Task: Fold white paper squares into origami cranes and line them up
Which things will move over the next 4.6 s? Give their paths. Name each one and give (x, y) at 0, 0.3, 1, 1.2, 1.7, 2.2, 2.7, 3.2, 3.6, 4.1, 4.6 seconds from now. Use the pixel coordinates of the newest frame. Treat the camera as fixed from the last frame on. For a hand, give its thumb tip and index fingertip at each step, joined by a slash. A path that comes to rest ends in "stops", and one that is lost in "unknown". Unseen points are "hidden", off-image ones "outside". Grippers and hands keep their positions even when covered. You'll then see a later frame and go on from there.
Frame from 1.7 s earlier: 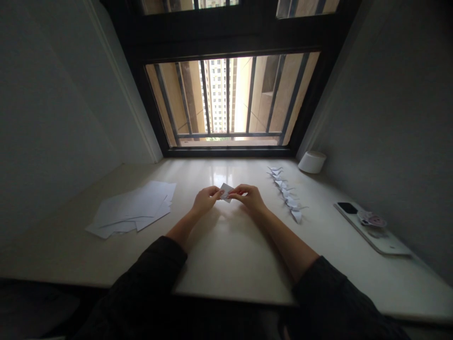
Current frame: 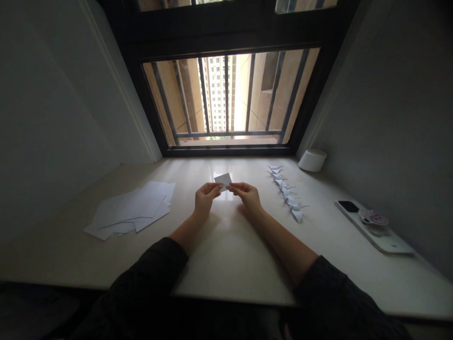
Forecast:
folded white paper square: (223, 181) (223, 182) (222, 183) (222, 183) (221, 184) (222, 184) (225, 185) (223, 185) (224, 189) (223, 192) (224, 185)
right hand: (230, 188)/(231, 185) (230, 188)/(230, 186) (229, 189)/(229, 187) (229, 189)/(230, 187) (229, 189)/(228, 188) (230, 189)/(230, 187) (228, 191)/(231, 180) (231, 188)/(229, 183) (229, 192)/(231, 180) (224, 203)/(221, 193) (225, 196)/(224, 184)

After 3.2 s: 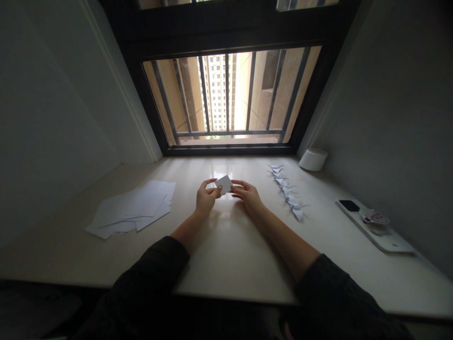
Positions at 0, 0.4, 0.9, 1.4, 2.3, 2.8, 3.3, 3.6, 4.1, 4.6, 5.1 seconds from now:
left hand: (224, 185)/(217, 181) (223, 189)/(219, 181) (222, 188)/(216, 179) (221, 186)/(218, 181) (222, 189)/(221, 182) (229, 191)/(229, 186) (224, 187)/(222, 182) stops
right hand: (232, 187)/(230, 182) (230, 191)/(231, 179) (225, 202)/(222, 192) (226, 195)/(224, 183) (227, 192)/(226, 188) (232, 186)/(233, 188) stops

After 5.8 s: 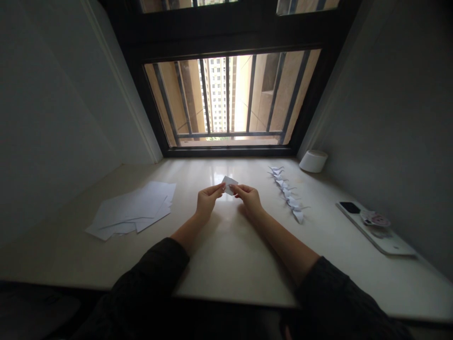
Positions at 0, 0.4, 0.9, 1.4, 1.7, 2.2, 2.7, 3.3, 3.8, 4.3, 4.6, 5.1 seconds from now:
right hand: (232, 186)/(231, 189) (231, 188)/(231, 188) (232, 187)/(232, 188) (233, 187)/(233, 187) (232, 187)/(232, 188) (232, 188)/(233, 188) (233, 188)/(232, 187) (233, 188)/(235, 185) (230, 191)/(236, 179) (232, 190)/(235, 185) (232, 190)/(233, 184) (228, 191)/(227, 187)

